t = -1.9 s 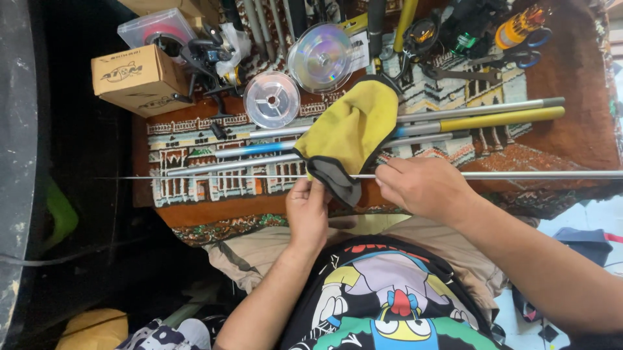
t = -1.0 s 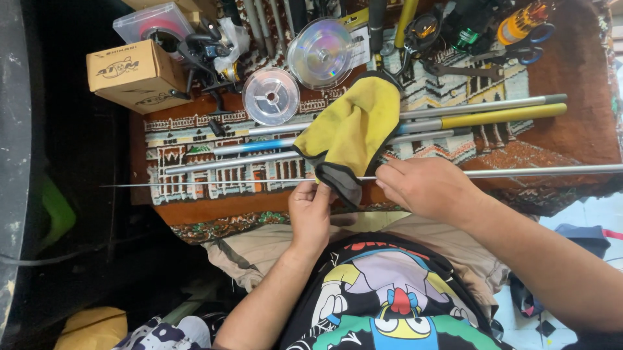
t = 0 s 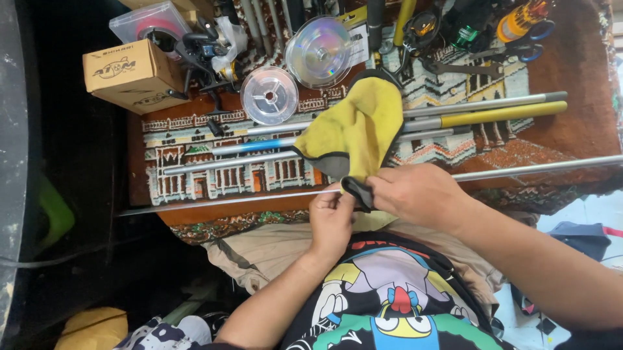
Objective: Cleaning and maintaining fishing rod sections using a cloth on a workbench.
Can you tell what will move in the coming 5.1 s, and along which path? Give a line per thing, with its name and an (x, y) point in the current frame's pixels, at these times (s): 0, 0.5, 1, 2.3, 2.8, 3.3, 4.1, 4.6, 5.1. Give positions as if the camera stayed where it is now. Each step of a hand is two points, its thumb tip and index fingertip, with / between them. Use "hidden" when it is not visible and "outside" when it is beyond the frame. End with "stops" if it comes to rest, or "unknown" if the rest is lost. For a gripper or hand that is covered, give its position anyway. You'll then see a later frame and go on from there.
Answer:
silver telescopic fishing rod with red tip: (462, 177) (482, 171) (472, 174) (470, 172) (473, 175) (470, 176) (489, 163) stops
left hand: (351, 188)/(354, 189) (314, 173)/(315, 178) (340, 180)/(342, 189) (358, 190)/(359, 186) (342, 183)/(346, 186) (357, 189)/(356, 184) (364, 198)/(357, 170) (303, 167)/(308, 164) (328, 182)/(302, 156)
right hand: (375, 191)/(383, 192) (385, 178)/(392, 174) (375, 185)/(385, 180) (377, 189)/(387, 186) (378, 183)/(386, 184) (377, 187)/(382, 183) (387, 167)/(406, 171) (392, 169)/(411, 173) (388, 169)/(404, 168)

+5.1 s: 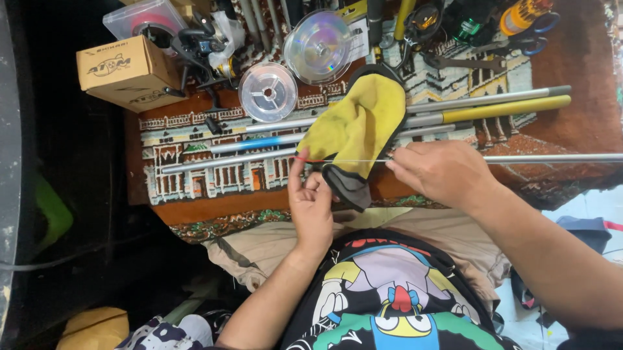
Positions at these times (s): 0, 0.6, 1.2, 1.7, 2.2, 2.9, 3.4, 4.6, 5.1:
silver telescopic fishing rod with red tip: (491, 158) (484, 163) (468, 172) (460, 171) (459, 171) (472, 163) (466, 166) stops
left hand: (327, 178)/(300, 152) (354, 187)/(343, 168) (360, 185)/(359, 175) (347, 181)/(346, 180) (341, 180)/(343, 176) (309, 169)/(311, 171) (341, 176)/(342, 173) (348, 176)/(349, 177) (357, 180)/(356, 176)
right hand: (388, 164)/(404, 163) (383, 169)/(393, 170) (375, 182)/(380, 177) (366, 181)/(373, 175) (364, 180)/(376, 176) (380, 167)/(389, 166) (374, 173)/(382, 171) (380, 179)/(391, 175) (378, 177)/(385, 174)

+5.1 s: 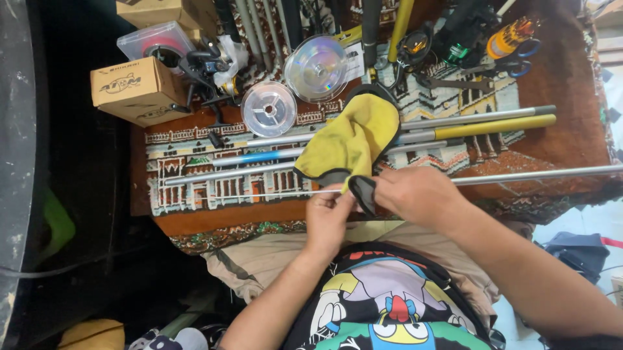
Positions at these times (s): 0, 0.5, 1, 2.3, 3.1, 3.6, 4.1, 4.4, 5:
yellow and grey cleaning cloth: (352, 143) (354, 144) (367, 110) (363, 69) (366, 59) (339, 51) (348, 66) (334, 60) (360, 75)
silver telescopic fishing rod with red tip: (459, 181) (465, 170) (539, 108) (547, 35) (517, 26) (549, 15) (532, 17) (538, 17) (505, 25)
left hand: (354, 192)/(354, 189) (351, 183)/(350, 181) (352, 101)/(355, 95) (346, 60)/(348, 52) (356, 56)/(356, 51) (299, 36)/(300, 39) (336, 57)/(339, 45) (305, 43)/(309, 34) (363, 64)/(363, 56)
right hand: (373, 189)/(381, 187) (370, 184)/(383, 181) (399, 102)/(407, 100) (409, 65)/(417, 68) (395, 60)/(393, 57) (415, 42)/(429, 49) (404, 45)/(417, 51) (406, 46)/(418, 52) (385, 68)/(384, 63)

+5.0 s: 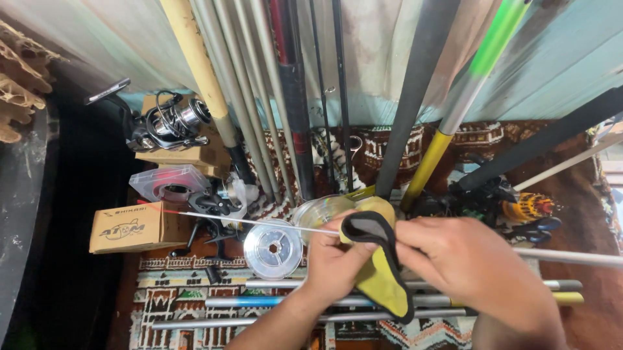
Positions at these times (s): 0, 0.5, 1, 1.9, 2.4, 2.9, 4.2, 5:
yellow and grey cleaning cloth: (376, 253) (351, 231) (369, 239) (369, 233) (354, 222) (353, 222) (378, 222) (380, 229)
silver telescopic fishing rod with red tip: (523, 252) (561, 252) (539, 255) (546, 254) (564, 257) (556, 255) (571, 250) (544, 249)
left hand: (378, 241)/(379, 234) (321, 216)/(325, 208) (361, 232)/(363, 219) (356, 236)/(360, 228) (330, 213)/(337, 204) (329, 207)/(339, 198) (378, 238)/(310, 179) (399, 253)/(384, 207)
right hand: (402, 256)/(400, 247) (426, 241)/(433, 244) (409, 249)/(425, 252) (410, 247)/(430, 253) (426, 241)/(442, 246) (421, 239)/(438, 247) (437, 227)/(444, 233) (414, 238)/(419, 239)

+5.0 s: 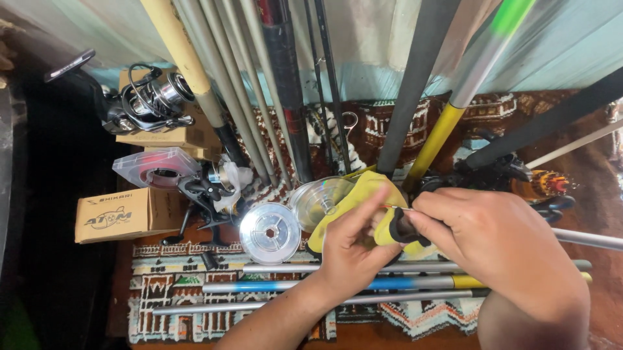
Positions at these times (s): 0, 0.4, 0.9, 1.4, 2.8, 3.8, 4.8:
yellow and grey cleaning cloth: (382, 214) (383, 211) (374, 202) (380, 206) (370, 198) (329, 197) (370, 215)
silver telescopic fishing rod with red tip: (563, 235) (563, 229) (556, 228) (554, 230) (539, 244) (575, 232) (541, 229)
left hand: (402, 238)/(387, 191) (393, 236)/(375, 212) (395, 233)/(391, 208) (392, 231)/(360, 187) (383, 228)/(386, 192) (287, 194)/(293, 177) (370, 227)/(378, 216)
right hand: (419, 223)/(423, 224) (419, 218)/(418, 209) (416, 221)/(412, 210) (420, 227)/(411, 212) (420, 230)/(404, 196) (430, 223)/(432, 218) (407, 242)/(411, 232)

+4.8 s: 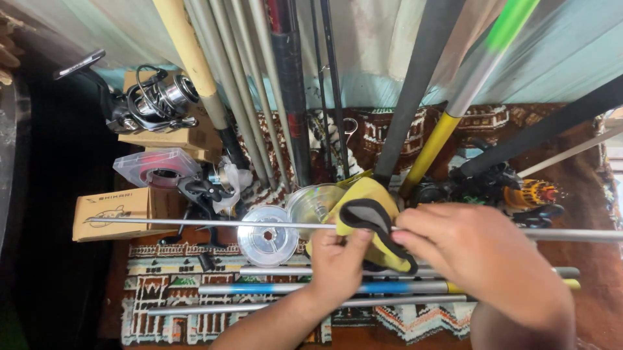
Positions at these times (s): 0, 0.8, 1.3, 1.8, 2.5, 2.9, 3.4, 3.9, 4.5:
yellow and grey cleaning cloth: (368, 219) (367, 217) (362, 218) (356, 215) (362, 214) (364, 216) (344, 208) (354, 207) (363, 209)
silver telescopic fishing rod with red tip: (531, 234) (534, 239) (535, 238) (549, 239) (545, 235) (537, 234) (565, 237) (547, 235) (524, 235)
left hand: (367, 230)/(375, 220) (366, 230)/(369, 218) (358, 224)/(360, 216) (345, 220)/(348, 213) (355, 220)/(358, 214) (360, 226)/(363, 216) (319, 201)/(329, 197) (344, 214)/(347, 210) (361, 219)/(362, 214)
right hand: (403, 246)/(407, 236) (404, 243)/(405, 234) (406, 242)/(406, 233) (416, 242)/(418, 235) (414, 236)/(411, 229) (406, 241)/(407, 232) (425, 228)/(425, 222) (412, 232)/(415, 227) (398, 233)/(400, 228)

